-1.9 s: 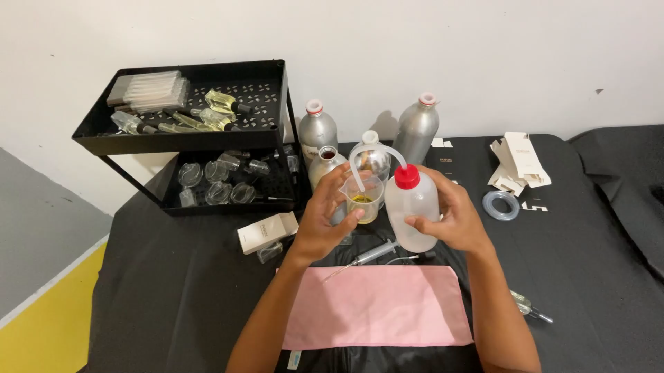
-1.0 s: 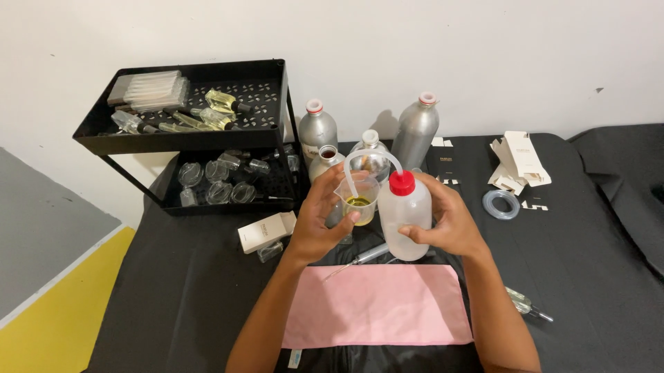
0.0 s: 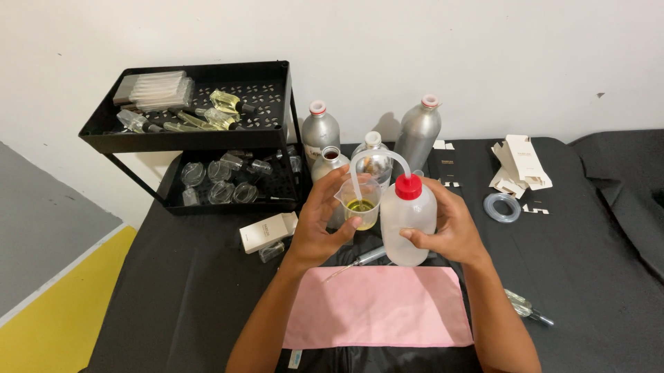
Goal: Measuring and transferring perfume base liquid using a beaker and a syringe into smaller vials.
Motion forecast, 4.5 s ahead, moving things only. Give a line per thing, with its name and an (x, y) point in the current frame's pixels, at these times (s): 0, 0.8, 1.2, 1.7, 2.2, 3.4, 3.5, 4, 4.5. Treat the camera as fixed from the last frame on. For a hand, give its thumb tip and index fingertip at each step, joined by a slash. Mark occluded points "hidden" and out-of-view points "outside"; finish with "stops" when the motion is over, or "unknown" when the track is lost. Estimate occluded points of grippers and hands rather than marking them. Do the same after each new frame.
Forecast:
small clear plastic beaker: (360, 204) (360, 205) (356, 200) (352, 194) (356, 196) (346, 203) (337, 214) (309, 235) (304, 237)
squeeze wash bottle with red cap: (409, 222) (409, 222) (412, 218) (444, 188) (471, 178) (465, 187) stops
plastic syringe with needle: (371, 256) (371, 256) (371, 256) (371, 256) (371, 256) (371, 256) (371, 256) (372, 258) (480, 243)
left hand: (364, 220)/(348, 166) (364, 220)/(346, 168) (357, 214)/(342, 164) (354, 208)/(339, 159) (359, 212)/(344, 161) (348, 215)/(333, 169) (340, 227)/(326, 184) (313, 247)/(298, 216) (310, 248)/(292, 216)
right hand: (405, 231)/(410, 182) (405, 231)/(411, 184) (408, 228)/(415, 178) (439, 200)/(453, 155) (466, 186)/(492, 153) (444, 207)/(455, 167) (424, 219)/(423, 185) (385, 257)/(382, 250) (487, 250)/(487, 238)

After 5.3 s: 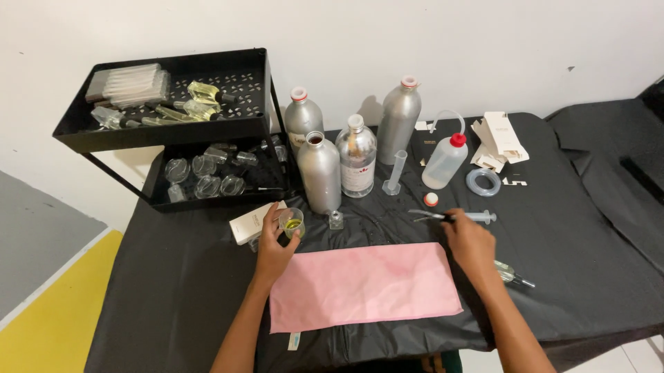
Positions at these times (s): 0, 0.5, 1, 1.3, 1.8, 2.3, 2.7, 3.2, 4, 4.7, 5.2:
black spray pump with dip tube: (444, 218) (463, 224) stops
pink cloth: (362, 286) (362, 286) (351, 266) (348, 264) (344, 264) (340, 266) (344, 260) (360, 251) (357, 253) stops
right hand: (446, 226)/(451, 215) (418, 259)/(420, 254) (389, 207)/(387, 199) (369, 229)/(380, 201) (380, 221)/(372, 200) (354, 242)/(349, 218) (382, 218)/(375, 193) (394, 210)/(401, 194) (379, 214)/(375, 203) (360, 228)/(353, 208) (353, 228)/(341, 213)

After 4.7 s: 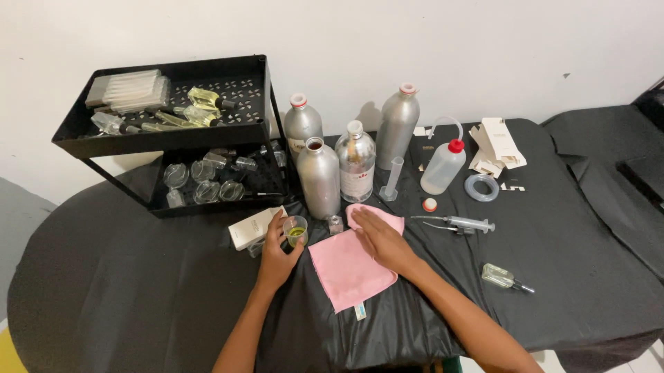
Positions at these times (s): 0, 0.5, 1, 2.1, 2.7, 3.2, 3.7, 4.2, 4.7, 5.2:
small clear plastic beaker: (296, 230) (296, 230) (295, 231) (293, 230) (287, 227) (287, 225) (296, 228) (312, 228) (312, 230) (317, 230)
pink cloth: (355, 261) (353, 261) (357, 259) (377, 263) (368, 276) (362, 274) stops
small glass perfume bottle: (335, 224) (335, 224) (335, 224) (335, 224) (335, 224) (335, 224) (335, 224) (336, 226) (352, 221) (343, 224)
left hand: (300, 241)/(280, 211) (301, 241)/(280, 212) (301, 242)/(281, 212) (298, 239)/(280, 212) (294, 236)/(269, 208) (294, 235)/(268, 207) (304, 241)/(277, 211) (318, 242)/(290, 212) (316, 241)/(291, 214) (323, 243)/(297, 215)
right hand: (360, 234)/(352, 215) (352, 235)/(340, 219) (394, 216)/(386, 190) (316, 310)/(309, 307) (318, 271)/(316, 264) (299, 267)/(299, 264) (340, 231)/(348, 207) (339, 232)/(339, 220) (357, 229)/(359, 216) (349, 232)/(350, 219)

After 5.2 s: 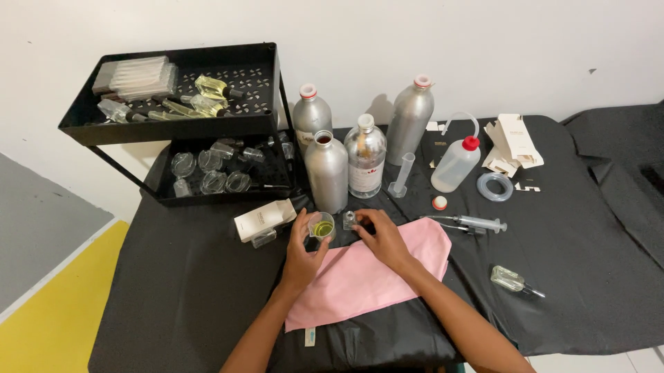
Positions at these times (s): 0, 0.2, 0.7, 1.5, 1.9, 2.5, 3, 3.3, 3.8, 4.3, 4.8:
small clear plastic beaker: (323, 226) (329, 228) (367, 219) (370, 208) stops
left hand: (328, 239)/(302, 210) (337, 243)/(310, 210) (359, 243)/(341, 203) (349, 229)/(348, 212) stops
right hand: (355, 229)/(356, 216) (366, 224)/(364, 207) (366, 233)/(373, 207) (369, 221)/(378, 197) (369, 222)/(376, 198) (371, 221)/(378, 195) (370, 222)/(377, 196) (369, 222)/(380, 195) stops

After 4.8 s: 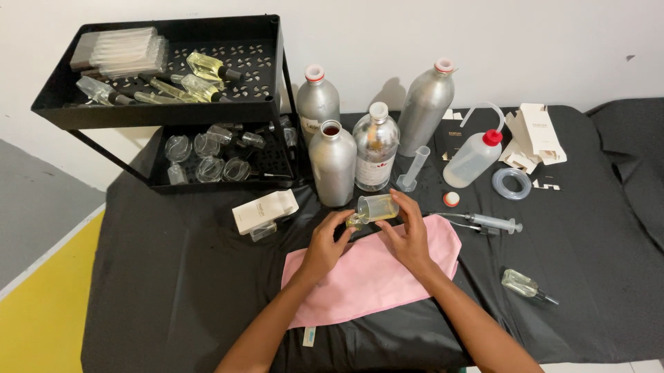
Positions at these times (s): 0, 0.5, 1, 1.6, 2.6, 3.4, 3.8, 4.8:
left hand: (355, 228)/(354, 209) (354, 227)/(354, 209) (355, 228)/(355, 209) (355, 229)/(356, 210) (356, 229)/(356, 212) (354, 228)/(355, 209) (346, 224)/(344, 205) (344, 224)/(341, 205)
right hand: (377, 221)/(393, 195) (377, 221)/(393, 195) (379, 221)/(394, 195) (378, 223)/(394, 195) (374, 223)/(390, 195) (377, 221)/(392, 194) (376, 218)/(393, 194) (477, 233)/(486, 227)

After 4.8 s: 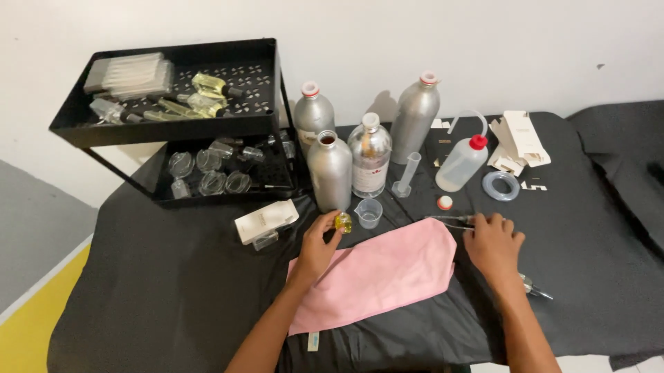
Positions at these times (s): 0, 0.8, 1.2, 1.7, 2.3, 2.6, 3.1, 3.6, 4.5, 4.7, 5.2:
black spray pump with dip tube: (472, 229) (398, 216) (402, 221) (402, 224) (377, 232) stops
small glass perfume bottle: (343, 223) (342, 228) (348, 235) (352, 237) (360, 244) stops
left hand: (343, 229)/(340, 211) (344, 233)/(341, 215) (351, 241)/(350, 223) (355, 244)/(354, 227) (364, 249)/(366, 236) stops
right hand: (470, 234)/(479, 227) (393, 219)/(402, 213) (396, 227)/(426, 212) (395, 230)/(413, 218) (376, 242)/(383, 221) (372, 245)/(375, 225) (374, 242)/(373, 224) (373, 245)/(371, 227) (375, 242)/(372, 223) (373, 241)/(369, 224) (373, 245)/(375, 227)

